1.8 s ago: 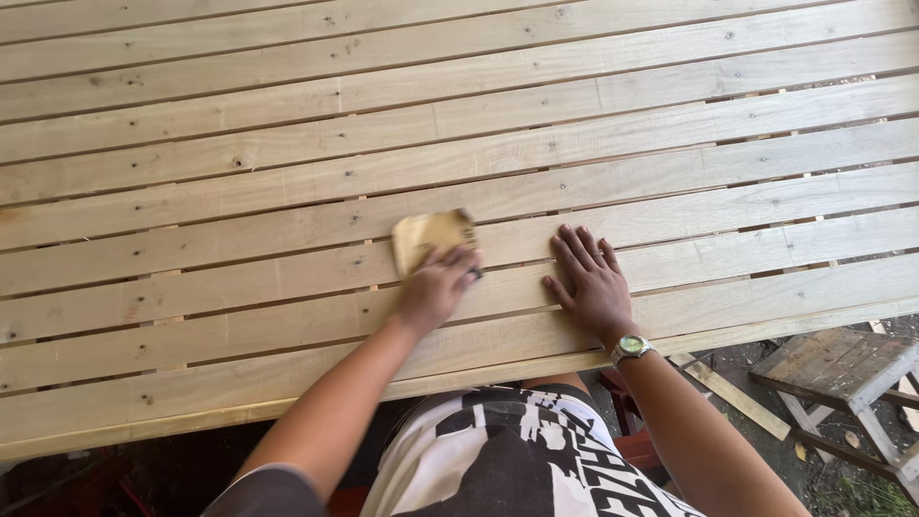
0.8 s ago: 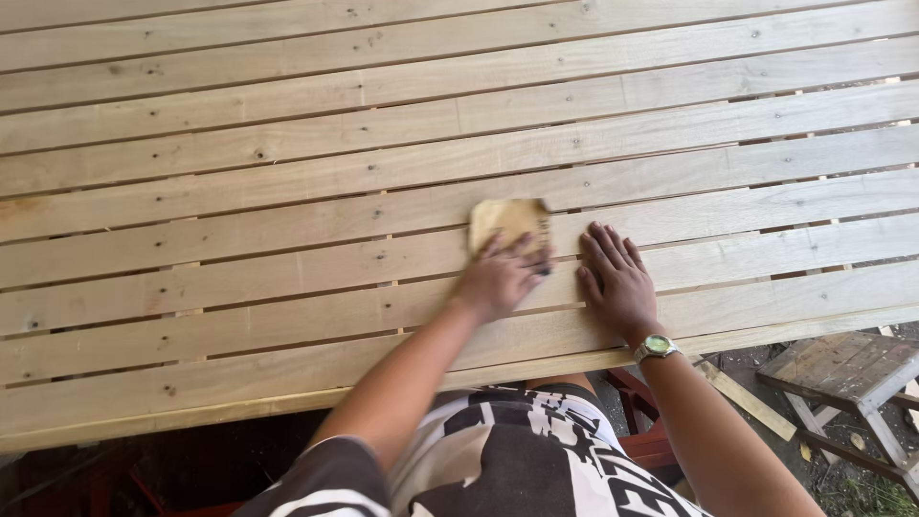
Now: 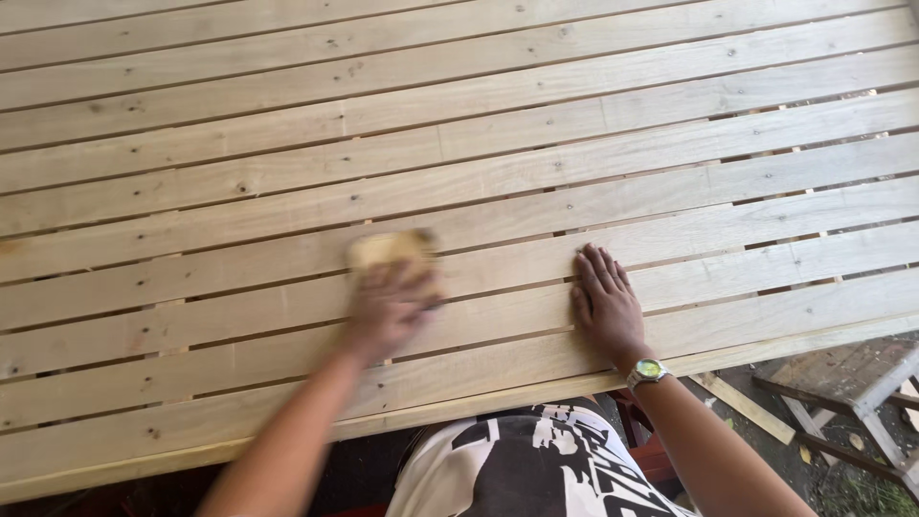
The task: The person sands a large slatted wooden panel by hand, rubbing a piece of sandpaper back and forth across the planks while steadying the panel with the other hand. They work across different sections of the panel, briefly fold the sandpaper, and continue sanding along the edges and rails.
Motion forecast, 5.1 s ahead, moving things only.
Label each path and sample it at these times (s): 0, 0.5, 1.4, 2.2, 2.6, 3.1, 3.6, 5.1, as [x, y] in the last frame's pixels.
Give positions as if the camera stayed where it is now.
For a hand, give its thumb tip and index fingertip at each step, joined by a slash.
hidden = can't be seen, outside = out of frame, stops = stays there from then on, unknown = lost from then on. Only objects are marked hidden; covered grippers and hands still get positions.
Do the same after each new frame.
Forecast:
yellow-brown sandpaper sheet: [393, 263] [550, 189] [553, 200] [510, 187] [519, 178] [315, 189] [574, 180] [461, 312]
left hand: [429, 317]/[441, 301] [576, 236]/[586, 208] [571, 251]/[586, 228] [532, 234]/[542, 211] [552, 233]/[557, 193] [381, 216]/[365, 178] [619, 233]/[611, 197] [483, 339]/[499, 299]
right hand: [578, 287]/[583, 252] [573, 290]/[579, 253] [575, 290]/[571, 260] [574, 291]/[571, 259] [574, 291]/[570, 257] [576, 290]/[571, 256] [573, 291]/[572, 257] [625, 314]/[621, 298]

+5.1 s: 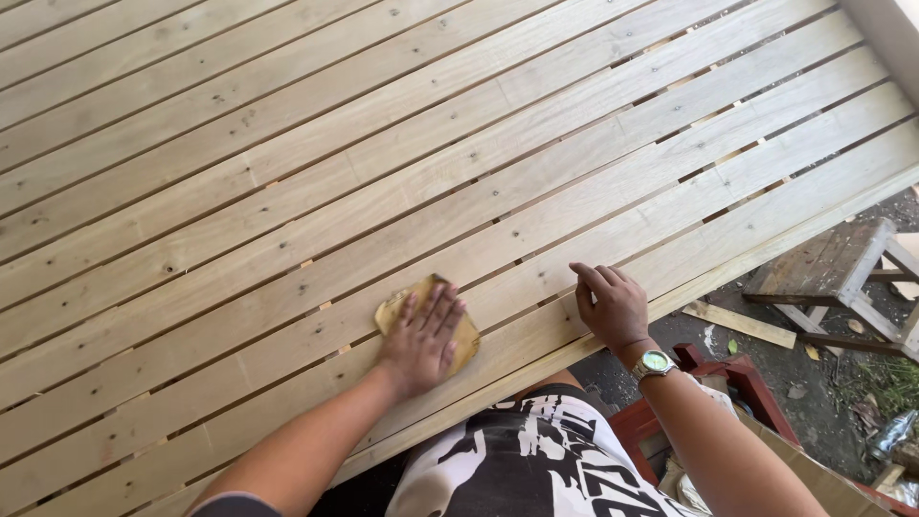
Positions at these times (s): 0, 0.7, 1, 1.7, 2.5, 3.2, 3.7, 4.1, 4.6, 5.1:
yellow-brown sandpaper sheet: [427, 323] [467, 316] [543, 257] [615, 215] [338, 356] [289, 382] [421, 310] [280, 363] [357, 330] [462, 261]
left hand: [455, 344]/[460, 300] [497, 335]/[506, 296] [570, 277]/[577, 244] [650, 235]/[661, 198] [371, 376]/[382, 338] [332, 397]/[342, 359] [449, 334]/[461, 301] [316, 379]/[328, 347] [392, 346]/[412, 320] [491, 281]/[510, 257]
right hand: [580, 281]/[572, 266] [605, 275]/[602, 257] [602, 277]/[599, 256] [605, 278]/[608, 264] [522, 319]/[520, 308] [527, 321]/[520, 311] [527, 317]/[527, 304] [523, 319]/[521, 303] [528, 316]/[540, 290] [528, 313]/[535, 306]

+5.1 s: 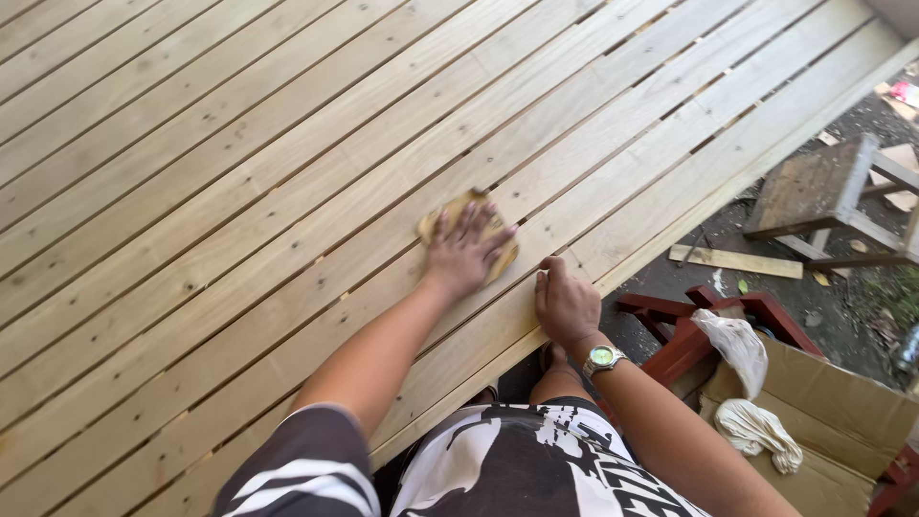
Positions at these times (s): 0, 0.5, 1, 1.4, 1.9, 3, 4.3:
yellow-brown sandpaper sheet: [468, 236] [372, 300] [512, 186] [353, 299] [491, 202] [414, 344] [579, 222]
left hand: [499, 249]/[514, 223] [409, 313]/[426, 286] [540, 202]/[558, 176] [386, 321]/[393, 286] [523, 219]/[531, 184] [448, 363]/[464, 330] [607, 247]/[626, 221]
right hand: [541, 272]/[547, 265] [537, 275]/[545, 266] [541, 276]/[548, 266] [539, 274]/[547, 265] [541, 277]/[548, 268] [578, 274]/[603, 239] [583, 299]/[647, 240]

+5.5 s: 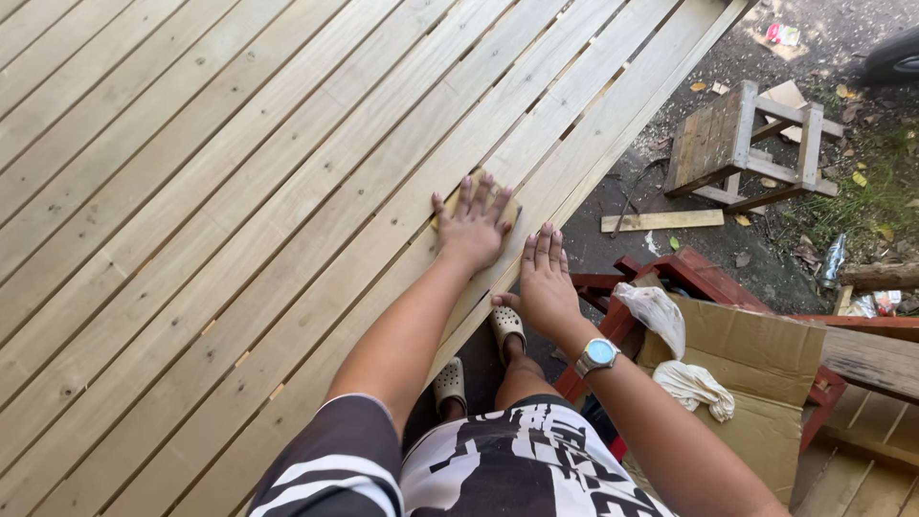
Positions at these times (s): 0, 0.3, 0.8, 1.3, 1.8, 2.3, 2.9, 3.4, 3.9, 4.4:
yellow-brown sandpaper sheet: [475, 210] [454, 254] [395, 326] [437, 280] [303, 431] [440, 274] [261, 489] [308, 426] [358, 342] [294, 425]
left hand: [507, 222]/[508, 189] [489, 277]/[502, 245] [424, 359]/[441, 331] [469, 306]/[482, 278] [337, 450]/[361, 419] [471, 307]/[490, 273] outside/[309, 495] [332, 465]/[357, 432] [393, 380]/[405, 343] [328, 462]/[343, 421]
right hand: [491, 301]/[536, 235] [489, 303]/[534, 234] [463, 321]/[510, 257] [433, 368]/[489, 277] [437, 370]/[489, 281] [433, 359]/[490, 267] [354, 472]/[388, 366] [348, 459]/[403, 352] [350, 463]/[399, 353] [381, 430]/[440, 328]

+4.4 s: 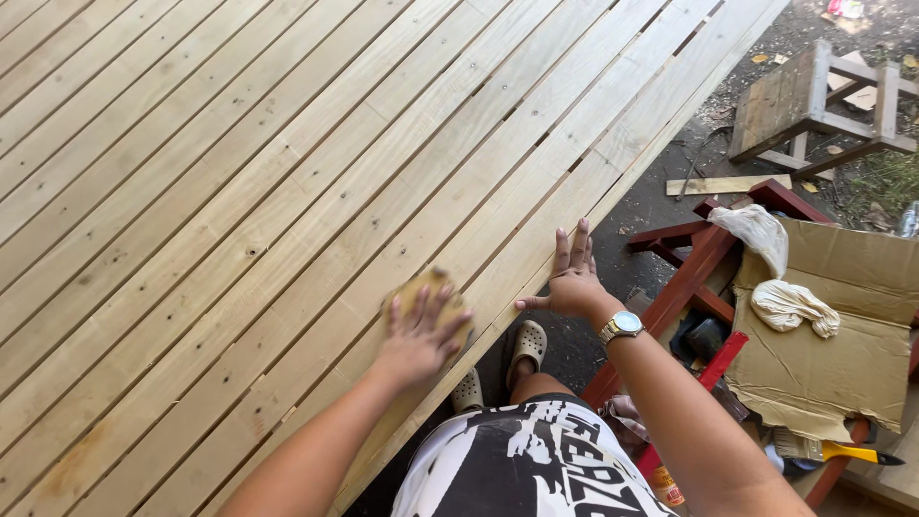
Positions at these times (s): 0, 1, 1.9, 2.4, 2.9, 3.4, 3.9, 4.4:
yellow-brown sandpaper sheet: [428, 309] [415, 374] [478, 308] [393, 395] [540, 239] [539, 233] [570, 202] [617, 153]
left hand: [460, 342]/[470, 310] [427, 422]/[445, 381] [505, 342]/[522, 309] [416, 425]/[429, 376] [565, 262]/[579, 218] [553, 268]/[573, 223] [581, 236]/[601, 190] [641, 181]/[659, 138]
right hand: [511, 312]/[564, 222] [513, 301]/[569, 217] [579, 289]/[555, 244] [576, 290]/[551, 243] [607, 272]/[594, 223] [628, 268]/[626, 228] [662, 225]/[672, 183] [659, 211]/[674, 179]

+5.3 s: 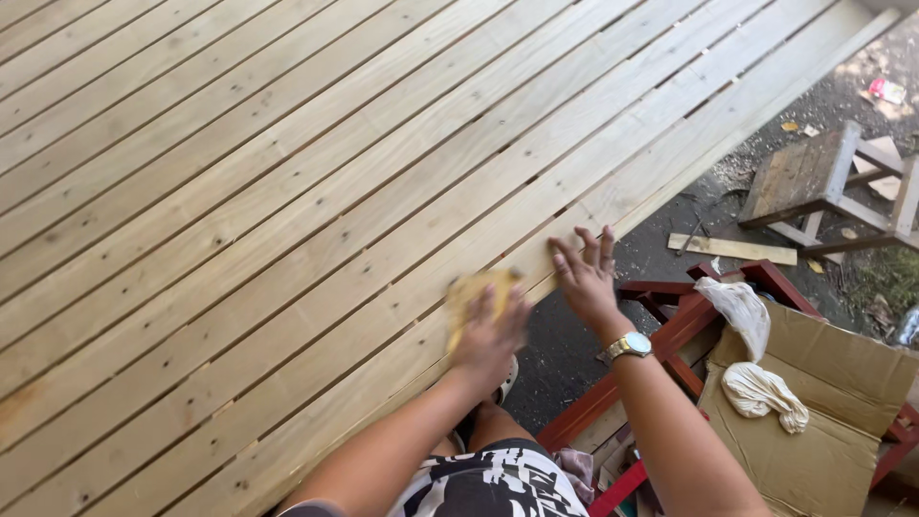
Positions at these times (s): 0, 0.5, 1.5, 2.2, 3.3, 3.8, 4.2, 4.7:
yellow-brown sandpaper sheet: [484, 309] [313, 438] [258, 488] [445, 336] [359, 393] [313, 429] [475, 317] [350, 411]
left hand: [510, 339]/[526, 298] [372, 455]/[349, 421] [279, 484]/[278, 473] [445, 305]/[445, 318] [346, 360]/[354, 371] [300, 401]/[308, 413] [481, 282]/[475, 287] [347, 380]/[341, 385]
right hand: [553, 253]/[551, 234] [444, 347]/[447, 309] [456, 345]/[442, 328] [468, 281]/[457, 262] [473, 291]/[445, 271] [523, 233]/[508, 207] [526, 234]/[510, 209] [519, 246]/[504, 223]

